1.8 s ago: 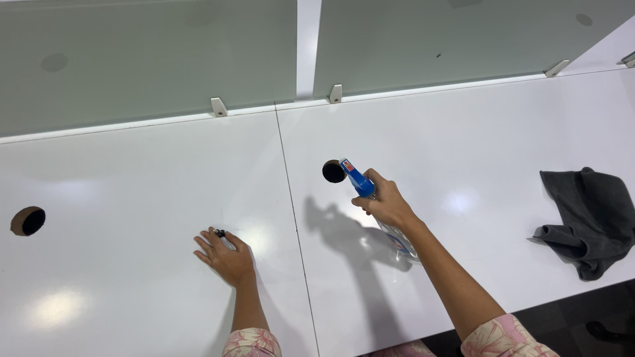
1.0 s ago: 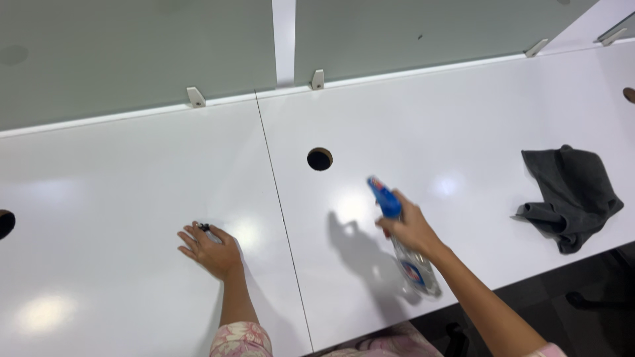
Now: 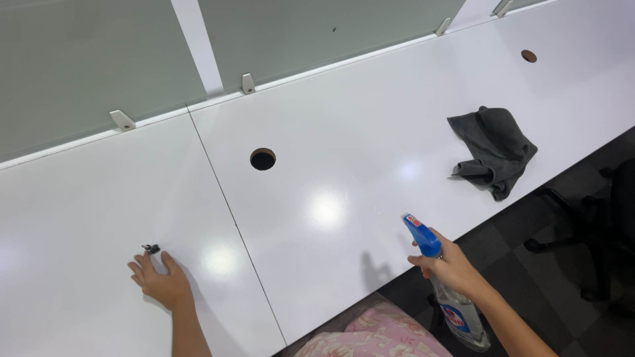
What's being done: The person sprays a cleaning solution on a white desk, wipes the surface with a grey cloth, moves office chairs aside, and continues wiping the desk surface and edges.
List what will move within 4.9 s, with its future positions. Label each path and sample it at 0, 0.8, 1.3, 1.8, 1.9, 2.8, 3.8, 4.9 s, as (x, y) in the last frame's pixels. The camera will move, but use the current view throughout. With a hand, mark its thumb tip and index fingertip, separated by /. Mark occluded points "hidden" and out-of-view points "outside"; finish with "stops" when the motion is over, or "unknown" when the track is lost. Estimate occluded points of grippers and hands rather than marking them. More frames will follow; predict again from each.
clear spray bottle with blue trigger head: (446, 288) (143, 292) (115, 294) (120, 288) (178, 239) stops
dark grey cloth: (493, 151) (493, 151) (493, 151) (493, 151) (493, 151) (473, 165) (434, 171) (397, 152)
left hand: (163, 256)/(149, 252) (124, 264)/(126, 255) (113, 274)/(114, 259) (93, 294)/(84, 277) (96, 301)/(49, 308) (334, 224)/(326, 204) (354, 214)/(331, 201) (349, 234)/(348, 247)
right hand: (410, 259)/(412, 246) (139, 304)/(121, 271) (102, 305)/(100, 267) (124, 303)/(108, 258) (130, 308)/(113, 257) (422, 207)/(435, 190) (361, 170)/(374, 167) (349, 111)/(347, 102)

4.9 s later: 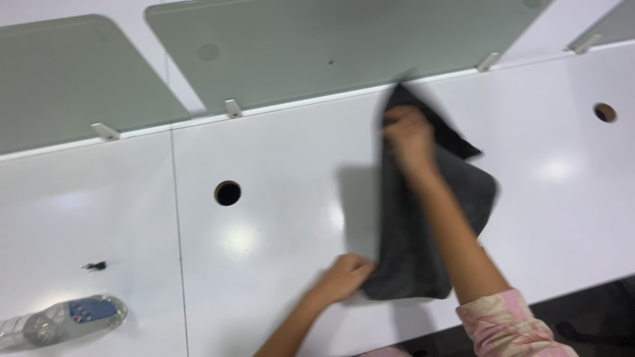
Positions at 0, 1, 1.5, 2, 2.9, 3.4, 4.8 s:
dark grey cloth: (432, 203) (407, 158) (395, 150) (316, 141) (280, 137) (334, 148) (311, 154)
left hand: (372, 266)/(370, 279) (223, 157)/(207, 145) (232, 162)/(214, 152) (229, 166)/(219, 146) (235, 163)/(227, 151) (233, 161)/(225, 149) (241, 172)/(242, 141)
right hand: (391, 134)/(391, 123) (338, 161)/(342, 138) (351, 118)/(360, 101) (288, 197)/(278, 178) (257, 191)/(255, 167) (319, 171)/(323, 148) (256, 139)/(260, 115)

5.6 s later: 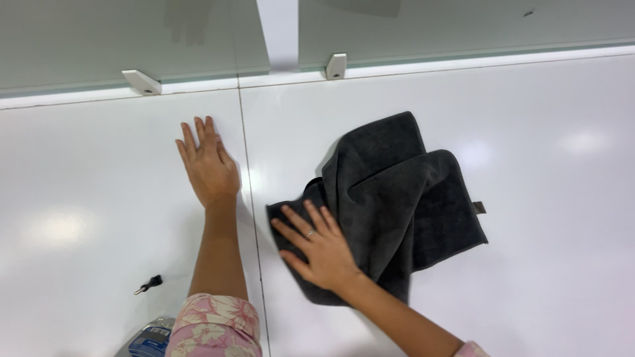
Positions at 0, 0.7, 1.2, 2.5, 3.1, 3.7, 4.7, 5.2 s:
dark grey cloth: (377, 206) (439, 168) (421, 146) (371, 269) (341, 235) (347, 260) (471, 259) (458, 255)
left hand: (215, 139)/(209, 118) (210, 137)/(200, 117) (202, 122)/(197, 108) (202, 219)/(193, 196) (211, 230)/(202, 206) (212, 221)/(204, 199) stops
right hand: (281, 252)/(276, 221) (388, 174)/(394, 144) (373, 145)/(380, 120) (285, 336)/(272, 303) (220, 211)/(215, 181) (247, 312)/(244, 279) (430, 264)/(449, 239) (377, 237)/(399, 218)

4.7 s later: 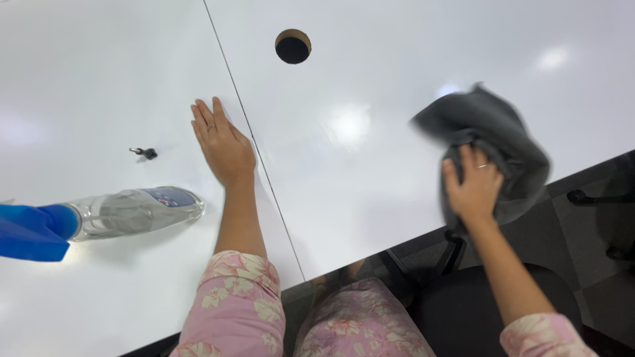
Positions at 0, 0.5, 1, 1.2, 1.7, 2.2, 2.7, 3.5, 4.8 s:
dark grey cloth: (488, 154) (477, 149) (389, 179) (383, 170) (369, 137) (394, 129) (408, 105) (387, 90) (420, 98)
left hand: (225, 121)/(214, 99) (229, 119)/(216, 96) (227, 113)/(215, 89) (223, 113)/(217, 92) (228, 106)/(218, 87) (213, 83)/(201, 67) (228, 100)/(218, 79) (257, 104)/(249, 83) (222, 98)/(214, 81)
right hand: (447, 162)/(466, 138) (395, 140)/(418, 119) (264, 191)/(258, 163) (266, 168)/(256, 140) (254, 104)/(246, 76) (342, 56)/(341, 31) (341, 21)/outside (269, 55)/(263, 25) (367, 114)/(364, 89)

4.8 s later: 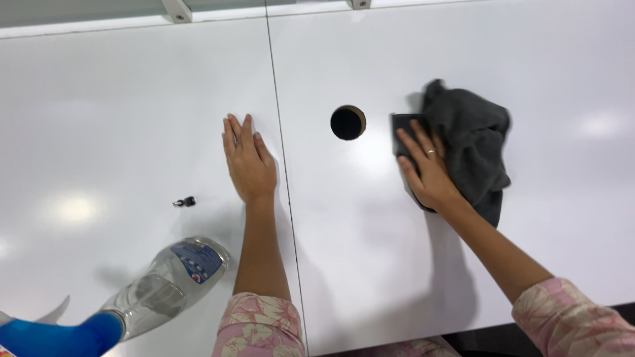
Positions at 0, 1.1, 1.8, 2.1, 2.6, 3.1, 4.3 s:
dark grey cloth: (459, 149) (394, 257) (444, 296) (449, 270) (436, 244) stops
small black key: (186, 202) (186, 202) (198, 135) (203, 108) (211, 67) outside outside
left hand: (255, 134)/(248, 116) (266, 228)/(246, 202) (191, 205)/(133, 197) (178, 201)/(166, 182) (221, 88)/(212, 77) (275, 17)/(271, 7) (274, 29)/outside
right hand: (400, 159)/(399, 133) (339, 354)/(318, 326) (364, 225)/(365, 221) (365, 189)/(378, 196) (374, 172)/(384, 189) (362, 168)/(373, 188) (357, 168)/(366, 187)

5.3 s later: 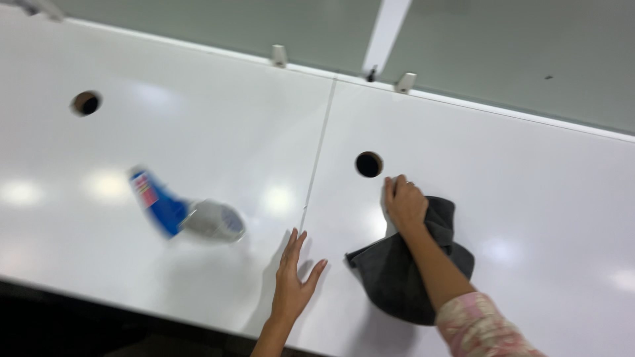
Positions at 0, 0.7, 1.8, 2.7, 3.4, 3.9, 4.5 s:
left hand: (324, 262)/(303, 233) outside outside outside outside outside outside
right hand: (388, 179)/(399, 189) (108, 343)/(120, 299) outside outside outside outside outside

